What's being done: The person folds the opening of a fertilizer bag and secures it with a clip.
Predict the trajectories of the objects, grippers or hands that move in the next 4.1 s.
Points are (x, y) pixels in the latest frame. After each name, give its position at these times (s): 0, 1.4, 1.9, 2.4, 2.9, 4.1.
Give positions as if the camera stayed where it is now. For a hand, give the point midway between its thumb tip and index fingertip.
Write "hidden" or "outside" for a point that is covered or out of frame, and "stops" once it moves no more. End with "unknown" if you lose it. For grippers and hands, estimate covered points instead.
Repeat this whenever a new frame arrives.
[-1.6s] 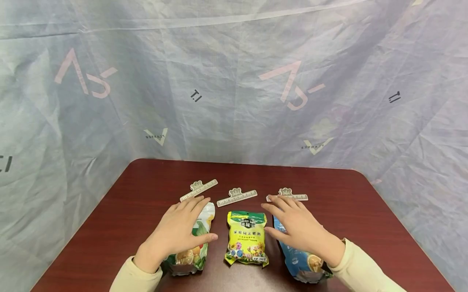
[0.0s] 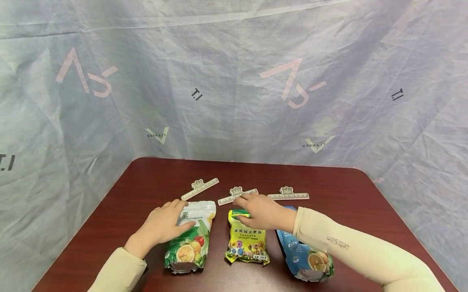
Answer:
left hand: (192, 214) (180, 212) (178, 207) (177, 206) (174, 203) (173, 202)
right hand: (236, 212) (219, 208) (217, 205) (215, 204) (213, 205) (211, 206)

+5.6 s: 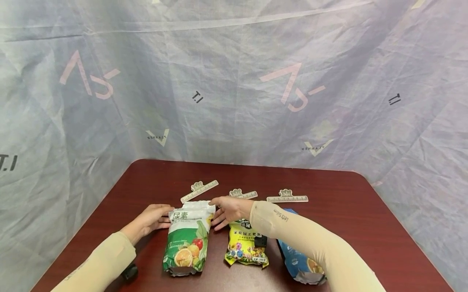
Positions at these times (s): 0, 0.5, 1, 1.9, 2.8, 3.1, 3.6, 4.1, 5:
green and white fertilizer bag: (188, 238) (188, 237) (187, 235) (187, 232) (189, 226) (189, 224) (190, 220) (191, 215) (194, 202)
left hand: (173, 209) (174, 208) (173, 205) (170, 202) (169, 197) (170, 195) (170, 192) (170, 188) (170, 180)
right hand: (211, 203) (211, 202) (211, 200) (213, 199) (215, 193) (215, 192) (214, 187) (214, 184) (216, 176)

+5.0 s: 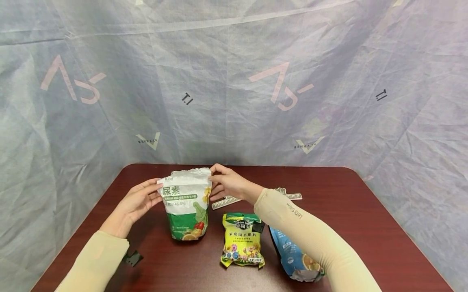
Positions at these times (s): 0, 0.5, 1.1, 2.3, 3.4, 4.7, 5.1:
right hand: (209, 178) (211, 176) (213, 174) (197, 188) (194, 192) stops

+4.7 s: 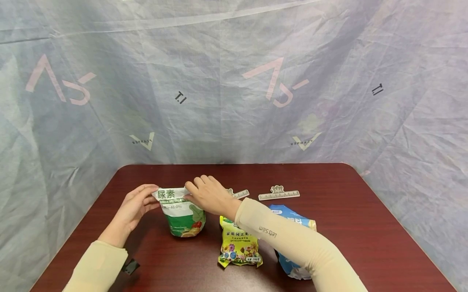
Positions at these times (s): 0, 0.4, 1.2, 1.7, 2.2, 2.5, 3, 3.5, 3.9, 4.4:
left hand: (157, 188) (159, 186) (176, 192) (174, 192) (173, 193) (172, 194) (170, 198) (168, 201) (167, 203) (166, 205)

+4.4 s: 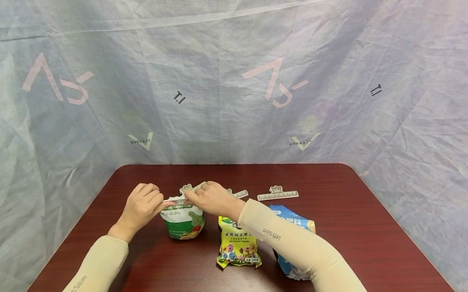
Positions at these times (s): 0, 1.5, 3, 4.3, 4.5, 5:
right hand: (189, 200) (200, 190) (196, 194) (182, 194) stops

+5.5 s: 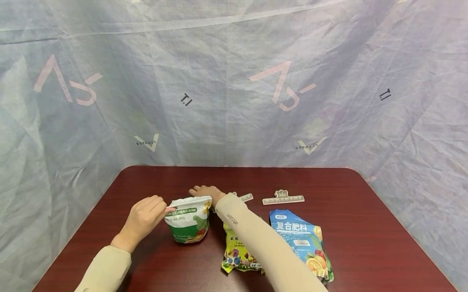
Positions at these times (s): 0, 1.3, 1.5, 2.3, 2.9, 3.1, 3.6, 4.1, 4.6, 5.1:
white ruler-style clip: hidden hidden hidden hidden hidden (199, 194) (207, 185) (206, 180) (195, 190) (193, 200)
right hand: (191, 200) (189, 201) (191, 202) (196, 199) (204, 195) (205, 195) (208, 188) (208, 184) (202, 193) (201, 198)

